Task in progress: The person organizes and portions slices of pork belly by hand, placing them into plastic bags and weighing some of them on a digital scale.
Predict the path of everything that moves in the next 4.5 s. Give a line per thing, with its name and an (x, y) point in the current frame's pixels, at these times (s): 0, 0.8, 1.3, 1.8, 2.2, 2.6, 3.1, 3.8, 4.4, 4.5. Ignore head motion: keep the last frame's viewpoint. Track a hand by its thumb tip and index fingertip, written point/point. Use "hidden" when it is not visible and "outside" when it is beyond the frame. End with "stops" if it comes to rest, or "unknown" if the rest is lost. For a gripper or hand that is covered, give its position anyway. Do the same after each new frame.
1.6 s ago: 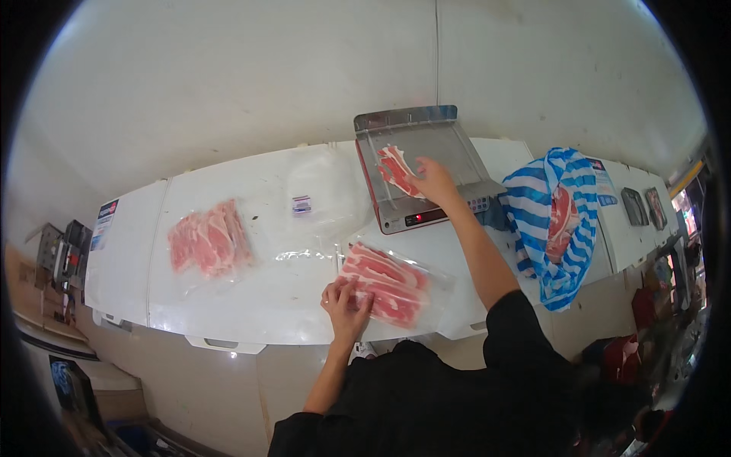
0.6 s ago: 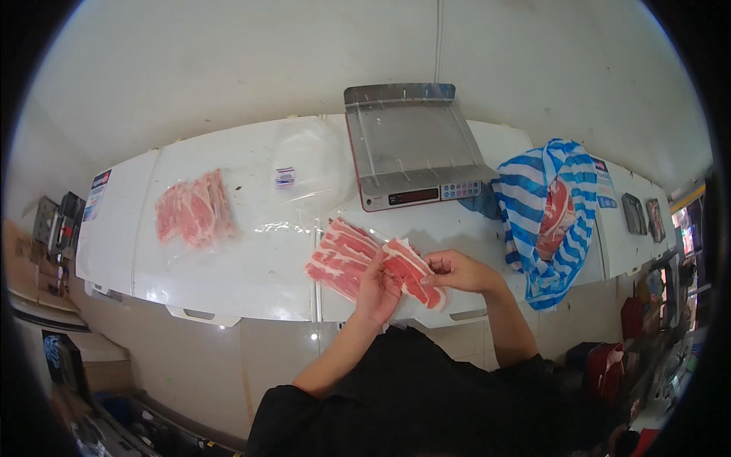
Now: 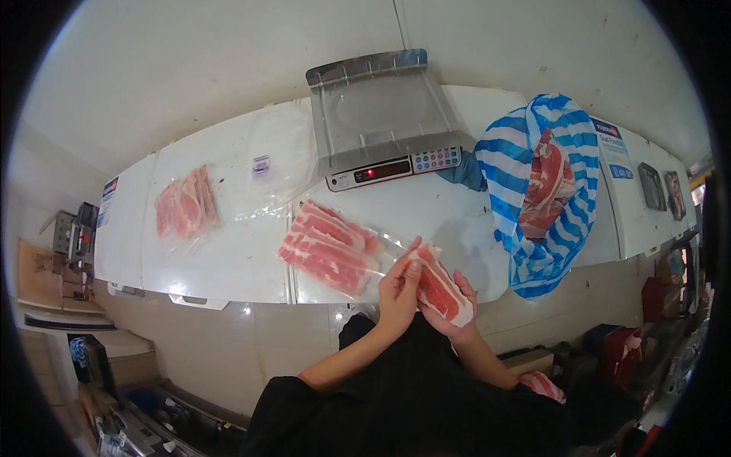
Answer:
pork belly slice: (440, 288) (446, 308) (353, 249) (342, 238) (353, 237) hidden hidden hidden hidden hidden
clear plastic bag filled with pork slices: (333, 250) (337, 248) (330, 244) (338, 251) (345, 252) (335, 252) (310, 261) (139, 221) (160, 207) (161, 204)
left hand: (414, 263)/(420, 248) (387, 282)/(377, 281) (386, 287)/(383, 285) (321, 236)/(323, 223) (337, 243)/(328, 225) (349, 300)/(347, 309) (328, 308)/(331, 328) (121, 249)/(125, 265) (179, 228)/(185, 226) (173, 224)/(179, 220)
right hand: (461, 271)/(430, 255) (464, 299)/(437, 283) (367, 246)/(348, 233) (347, 247)/(345, 223) (403, 250)/(382, 247) (423, 255)/(421, 253) (381, 242)/(393, 255) (137, 182)/(143, 195) (173, 232)/(175, 227) (169, 230)/(170, 223)

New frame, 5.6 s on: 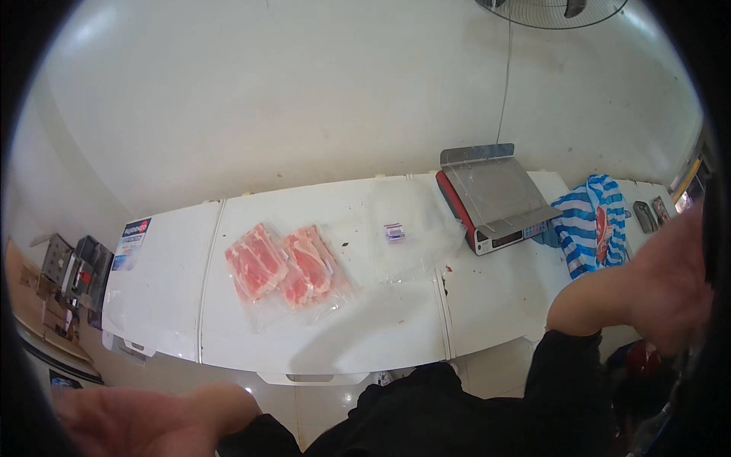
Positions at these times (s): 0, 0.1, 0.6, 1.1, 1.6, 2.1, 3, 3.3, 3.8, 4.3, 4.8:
clear plastic bag with label: hidden hidden hidden hidden hidden hidden (399, 237) (400, 245) (501, 294) (523, 284) (523, 284)
pork belly slice: hidden hidden hidden hidden hidden hidden hidden hidden hidden (595, 223) (613, 208)
left hand: outside/(147, 452) outside unknown

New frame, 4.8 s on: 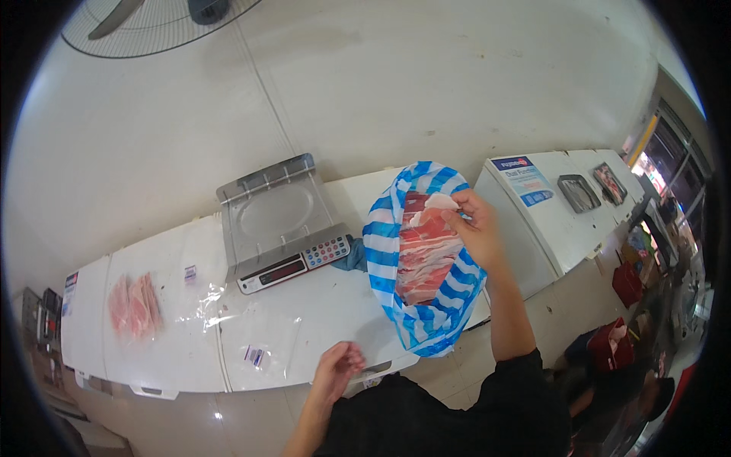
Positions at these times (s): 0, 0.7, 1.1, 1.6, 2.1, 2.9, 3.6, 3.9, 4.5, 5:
clear plastic bag with label: (263, 340) (263, 340) (255, 333) (253, 334) (254, 341) (262, 334) (280, 332) stops
pork belly slice: (436, 219) (335, 338) (341, 355) (318, 356) (281, 348) (255, 341) (260, 340) (256, 341) (251, 346) (251, 350)
left hand: (339, 344)/(356, 348) (305, 335)/(311, 323) (291, 358)/(281, 350) (294, 358)/(290, 354) (306, 369)/(302, 363) (312, 374)/(308, 368) (239, 330)/(235, 320) (238, 322)/(233, 317) (229, 326)/(228, 327) (222, 334)/(219, 330)
right hand: (444, 213)/(447, 207) (362, 312)/(319, 321) (357, 342)/(324, 337) (325, 344)/(303, 341) (294, 354)/(280, 344) (254, 326)/(244, 318) (264, 335)/(259, 327) (284, 344)/(282, 338) (281, 360)/(278, 352) (278, 360)/(270, 349)

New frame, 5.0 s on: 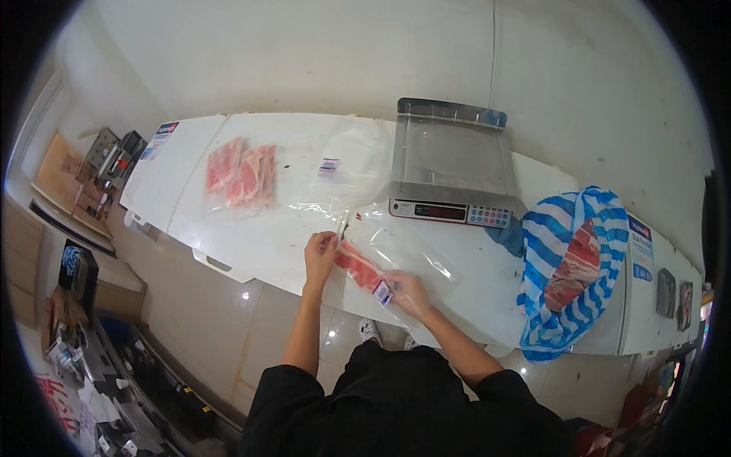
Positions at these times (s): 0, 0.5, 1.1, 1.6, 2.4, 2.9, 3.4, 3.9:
clear plastic bag with label: (394, 263) (390, 277) (400, 272) (393, 270) stops
pork belly slice: hidden hidden hidden hidden (582, 237) (642, 248) (547, 300) (487, 302)
left hand: (336, 240)/(335, 235) (360, 275)/(357, 272) (405, 296)/(403, 294) (404, 308)/(403, 305) (443, 313)/(444, 309) (436, 317)/(436, 313) (475, 301)/(480, 292) (472, 283)/(489, 284)
right hand: (384, 291)/(381, 277) (476, 337)/(474, 324) (570, 266)/(570, 243) (569, 259)/(564, 237) (586, 246)/(589, 231) (656, 243)/(653, 237) (558, 281)/(555, 265) (488, 299)/(509, 286)

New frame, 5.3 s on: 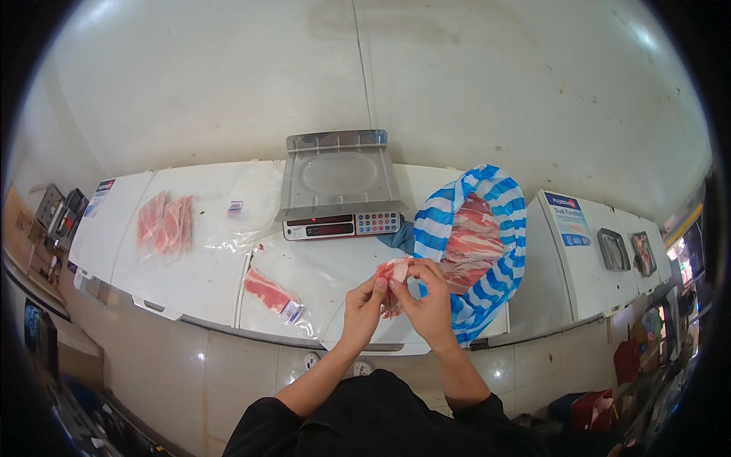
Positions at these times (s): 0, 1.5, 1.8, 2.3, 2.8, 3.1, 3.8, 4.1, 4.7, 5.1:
pork belly slice: (393, 283) (562, 316) (485, 298) (368, 278) (359, 327) (375, 328) (335, 312) (290, 280) stops
left hand: (382, 279)/(395, 273) (473, 227)/(470, 221) (465, 252)/(462, 244) (373, 262)/(369, 252) (318, 304)/(313, 304) (329, 318)/(323, 312) (330, 319)/(325, 314) (328, 316)/(324, 311) (262, 282)/(261, 270) (269, 284)/(262, 273)
right hand: (393, 283)/(406, 276) (575, 310)/(588, 305) (489, 301)/(496, 287) (384, 271)/(353, 261) (376, 313)/(347, 302) (384, 321)/(365, 307) (341, 312)/(327, 294) (292, 284)/(277, 269) (283, 274)/(282, 270) (329, 305)/(328, 284)

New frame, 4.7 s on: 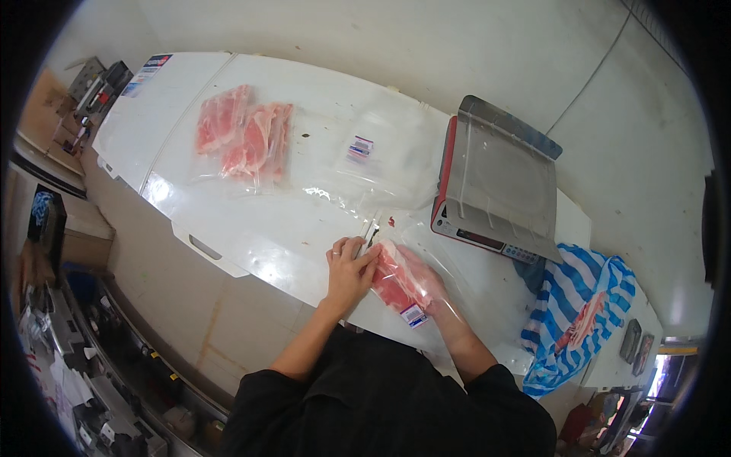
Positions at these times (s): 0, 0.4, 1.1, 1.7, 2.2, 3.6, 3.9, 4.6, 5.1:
clear plastic bag with label: (420, 283) (420, 291) (432, 302) (438, 310) stops
pork belly slice: (408, 271) (413, 275) (418, 284) stops
pork belly slice: (586, 319) (586, 319) (585, 307) (575, 324) (533, 327) (497, 309) (498, 314) (505, 321) (498, 310)
pork belly slice: hidden hidden hidden hidden (540, 334) (560, 330) (559, 330) (523, 321) (547, 328)
left hand: (376, 261)/(379, 247) (383, 266)/(378, 250) (407, 287)/(403, 278) (529, 345)/(536, 324) (531, 337)/(539, 315) (503, 296)/(506, 283) (510, 307)/(514, 297) (518, 327)/(523, 323) (506, 311)/(517, 281)
right hand: (407, 263)/(397, 247) (443, 312)/(446, 286) (583, 317)/(596, 309) (584, 337)/(590, 329) (550, 335)/(549, 325) (568, 328)/(572, 305) (562, 323)/(564, 308) (510, 344)/(520, 327) (546, 335)/(547, 329)

